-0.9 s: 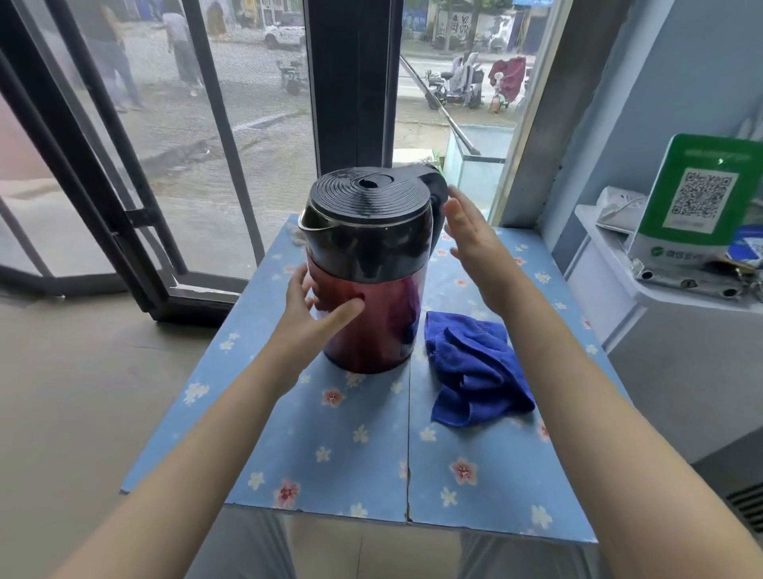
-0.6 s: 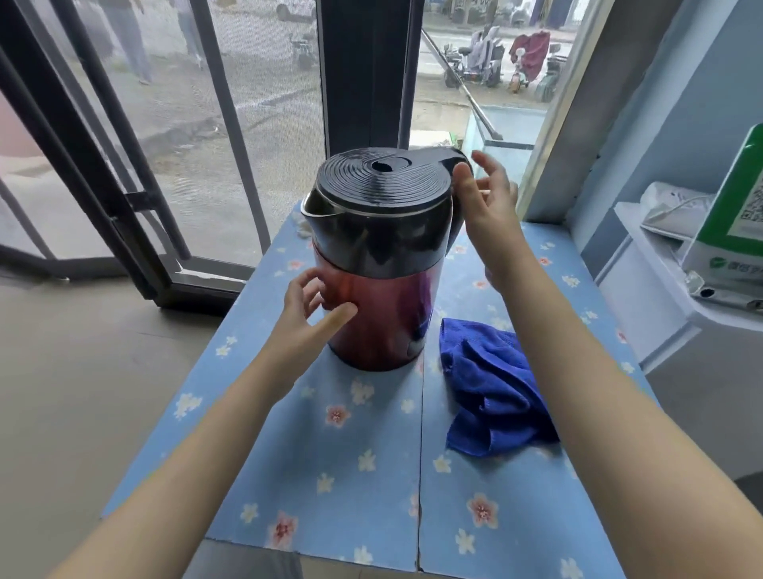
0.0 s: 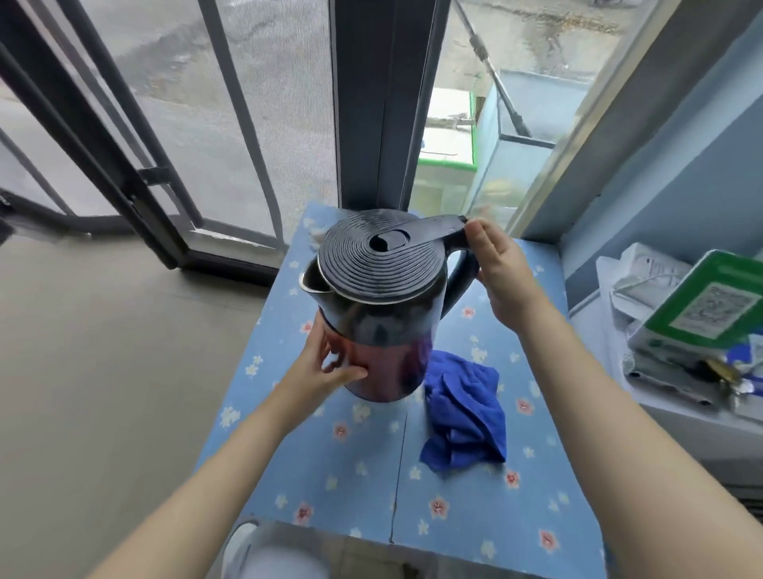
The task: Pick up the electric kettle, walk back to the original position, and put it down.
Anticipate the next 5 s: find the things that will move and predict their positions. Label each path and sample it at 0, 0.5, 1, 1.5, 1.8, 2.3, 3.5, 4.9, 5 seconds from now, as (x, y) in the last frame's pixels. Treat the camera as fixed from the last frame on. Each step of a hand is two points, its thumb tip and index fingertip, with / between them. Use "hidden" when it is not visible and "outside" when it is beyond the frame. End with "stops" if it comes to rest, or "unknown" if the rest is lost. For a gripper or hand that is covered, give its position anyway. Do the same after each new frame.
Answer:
red and black electric kettle: (380, 308) (549, 118) hidden hidden hidden hidden hidden hidden hidden
left hand: (366, 373)/(347, 310) (342, 290)/(404, 150) unknown

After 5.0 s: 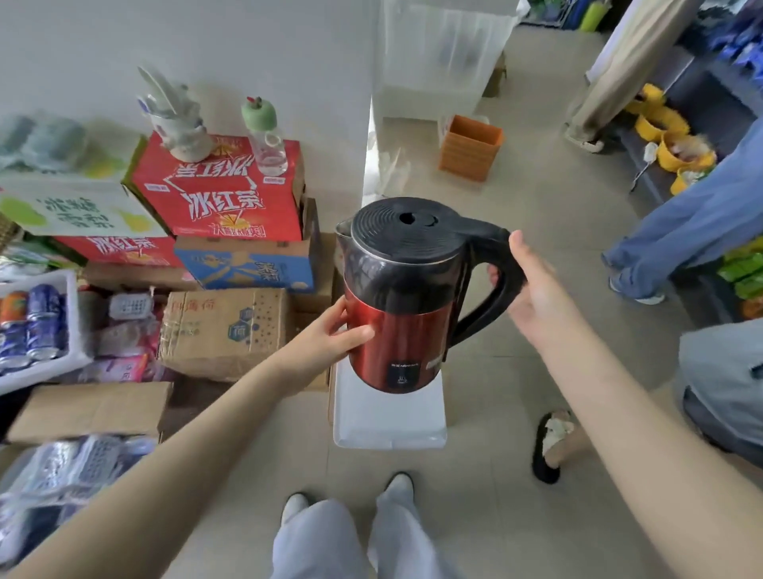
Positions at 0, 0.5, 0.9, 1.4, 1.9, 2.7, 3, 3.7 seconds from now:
red and black electric kettle: (401, 296) (398, 307) (397, 324) (403, 331) (407, 332) (404, 343) (402, 339) (401, 328)
left hand: (391, 331)/(382, 297) (390, 321)/(372, 305) (388, 340)/(378, 320) (394, 353)/(380, 331) (396, 358)/(378, 330) (386, 360)/(373, 334) (392, 360)/(374, 335) (393, 350)/(371, 328)
right hand: (510, 231)/(491, 243) (464, 275)/(453, 281) (452, 302)/(441, 307) (459, 317)/(450, 318) (462, 324)/(450, 323) (458, 332)/(447, 334) (459, 321)/(449, 323) (458, 311)/(450, 308)

